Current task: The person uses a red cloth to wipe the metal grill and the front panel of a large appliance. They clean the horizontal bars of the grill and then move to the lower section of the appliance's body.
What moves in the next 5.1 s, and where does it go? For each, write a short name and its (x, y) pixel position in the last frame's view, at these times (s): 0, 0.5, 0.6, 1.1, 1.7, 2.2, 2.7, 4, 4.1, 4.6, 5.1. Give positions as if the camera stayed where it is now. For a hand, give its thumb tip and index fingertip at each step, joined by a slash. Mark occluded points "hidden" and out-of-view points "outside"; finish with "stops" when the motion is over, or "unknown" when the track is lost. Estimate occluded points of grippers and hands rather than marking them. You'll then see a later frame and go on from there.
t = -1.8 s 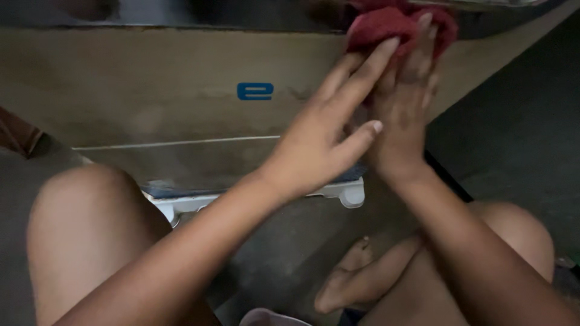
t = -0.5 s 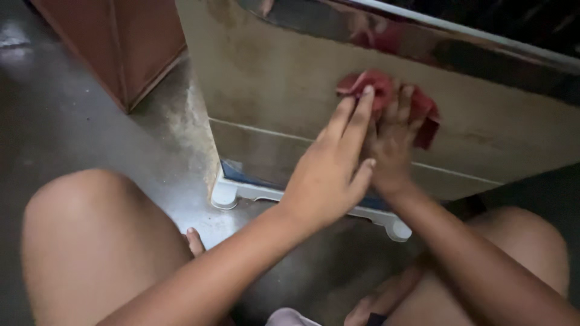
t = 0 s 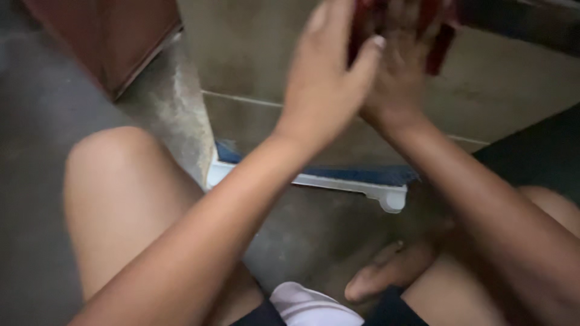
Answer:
red cloth: (399, 27) (387, 51) (361, 65) (348, 54) (340, 80) (364, 73) (423, 55) (432, 108) (447, 107) outside (506, 71)
right hand: (337, 67)/(364, 7) (301, 84)/(313, 31) (306, 108)/(311, 62) (320, 99)/(317, 57) (349, 114)/(336, 76) (413, 97)/(417, 73) (462, 75)/(465, 58) (437, 118)/(455, 108) (461, 110)/(474, 102) outside (570, 64)/(569, 58)

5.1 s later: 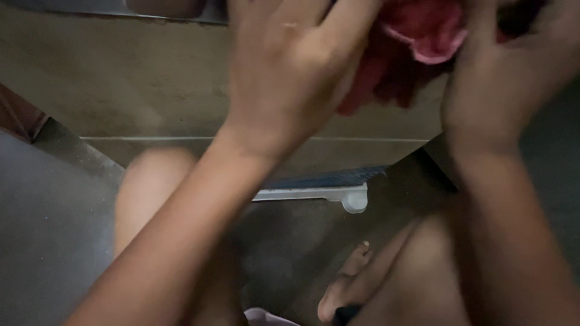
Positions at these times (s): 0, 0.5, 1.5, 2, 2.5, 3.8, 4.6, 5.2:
red cloth: (412, 41) (256, 38) (346, 45) (347, 24) (251, 3) (271, 9) (460, 53) (349, 106)
left hand: (346, 15)/outside (200, 8)/(210, 1) (289, 27)/(280, 52) outside outside (244, 25)/outside (421, 47)/outside (322, 116)/(332, 89)
right hand: (490, 25)/(489, 18) outside/(351, 0) (410, 19)/(400, 18) (408, 21)/(421, 8) outside (308, 24)/outside (486, 58)/(517, 30) (374, 111)/(381, 82)

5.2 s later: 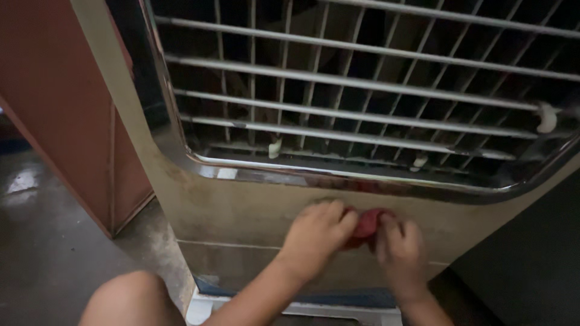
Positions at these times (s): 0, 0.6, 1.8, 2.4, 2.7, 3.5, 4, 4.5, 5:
red cloth: (366, 225) (331, 207) (323, 218) (330, 222) (335, 215) (337, 227) (322, 208) (309, 230) (263, 215)
left hand: (347, 234)/(354, 217) (309, 213)/(311, 199) (301, 211)/(304, 200) (305, 215)/(309, 204) (307, 221)/(314, 207) (320, 237)/(323, 222) (300, 207)/(304, 192) (297, 242)/(297, 228) (242, 212)/(243, 205)
right hand: (386, 227)/(388, 208) (350, 211)/(348, 200) (347, 214)/(346, 207) (350, 220)/(349, 210) (356, 209)/(357, 201) (346, 230)/(342, 214) (346, 210)/(346, 200) (314, 231)/(312, 215) (279, 224)/(275, 206)

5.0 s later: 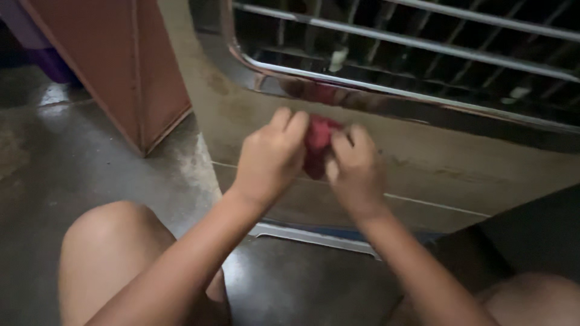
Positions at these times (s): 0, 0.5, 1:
red cloth: (319, 143) (301, 147) (294, 122)
left hand: (298, 137)/(301, 129) (286, 155)/(287, 141) (285, 135)/(279, 110)
right hand: (333, 156)/(332, 136) (314, 163)/(311, 146) (305, 137)/(300, 116)

